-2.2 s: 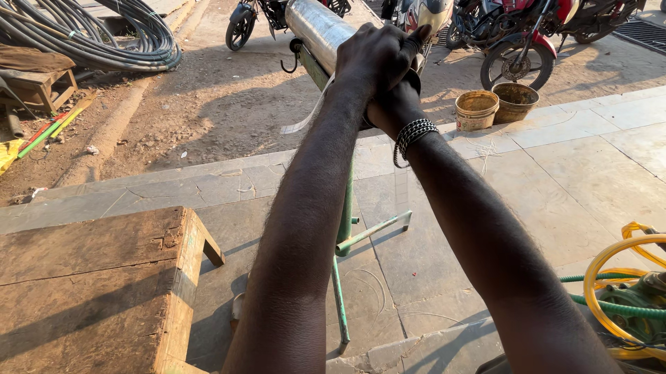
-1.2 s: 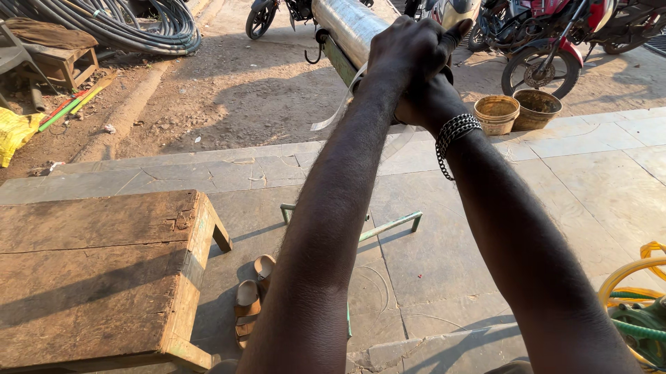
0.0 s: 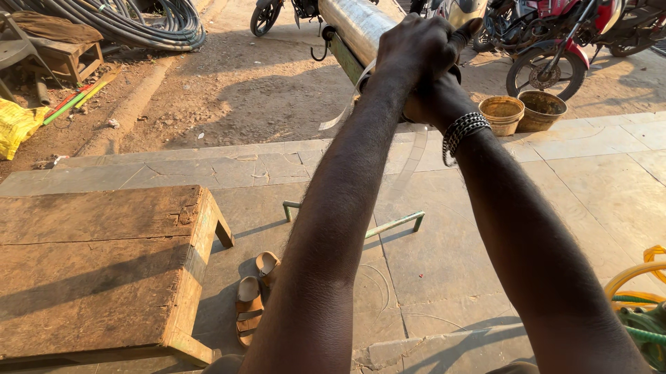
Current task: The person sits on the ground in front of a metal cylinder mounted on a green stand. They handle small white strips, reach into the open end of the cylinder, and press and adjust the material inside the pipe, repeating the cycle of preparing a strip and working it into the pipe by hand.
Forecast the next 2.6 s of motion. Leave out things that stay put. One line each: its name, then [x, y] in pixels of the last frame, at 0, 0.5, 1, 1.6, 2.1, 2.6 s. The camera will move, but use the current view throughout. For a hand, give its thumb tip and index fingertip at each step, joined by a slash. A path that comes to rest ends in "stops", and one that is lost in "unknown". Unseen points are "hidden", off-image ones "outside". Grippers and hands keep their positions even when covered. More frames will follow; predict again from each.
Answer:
white plastic strip: [342, 114] [344, 109] [343, 112] [333, 121] [326, 122] [324, 121]
translucent white plastic strip: [410, 164] [440, 143] hidden hidden hidden hidden
left hand: [460, 38]/[448, 32] [464, 34]/[449, 28] [482, 28]/[451, 43] [468, 38]/[450, 58] [468, 36]/[451, 43] [465, 37]/[447, 52]
right hand: [396, 90]/[395, 76] [401, 97]/[399, 81] [400, 94]/[400, 83] [404, 103]/[410, 98] [398, 95]/[402, 96] [393, 93]/[396, 88]

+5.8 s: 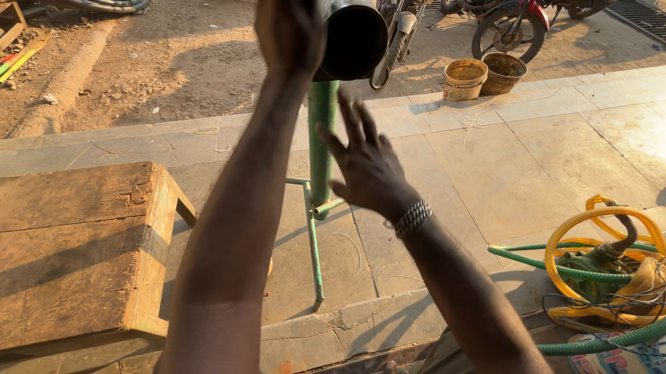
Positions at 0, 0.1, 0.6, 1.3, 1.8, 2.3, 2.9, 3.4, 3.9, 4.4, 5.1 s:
white plastic strip: hidden [263, 124] [269, 208] [275, 291] [279, 261] [267, 267] [269, 266] hidden hidden hidden [301, 8]
translucent white plastic strip: hidden hidden hidden hidden [353, 281] hidden hidden hidden hidden [383, 244] [378, 161]
left hand: outside/[284, 7] [208, 61]/[235, 74] [322, 251]/[329, 254] [341, 249]/[336, 263] [335, 259]/[341, 247] [332, 262]/[339, 257] [326, 263]/[336, 260] [304, 225]/[306, 217] unknown
right hand: [331, 195]/[328, 131] [338, 244]/[330, 189] [340, 266]/[339, 240] [346, 254]/[344, 254] [349, 256]/[345, 260] [340, 272]/[337, 256] [337, 273]/[335, 256] [343, 255]/[344, 247] [360, 237]/[363, 232] [388, 176]/[393, 175] [360, 69]/[376, 68]

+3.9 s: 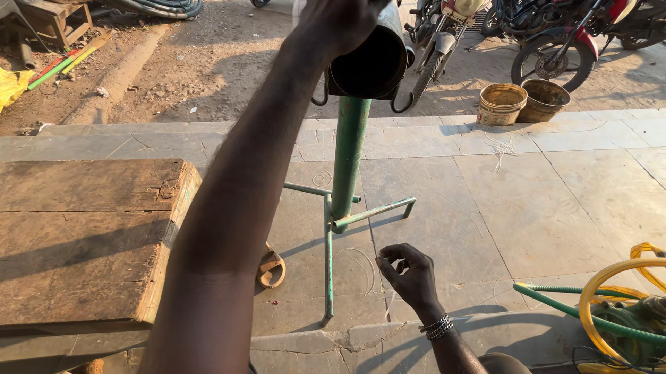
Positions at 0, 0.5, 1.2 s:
translucent white plastic strip: hidden [405, 273] [409, 187]
right hand: [380, 259]/[383, 255] [416, 201]/[421, 200] [399, 90]/[416, 90]

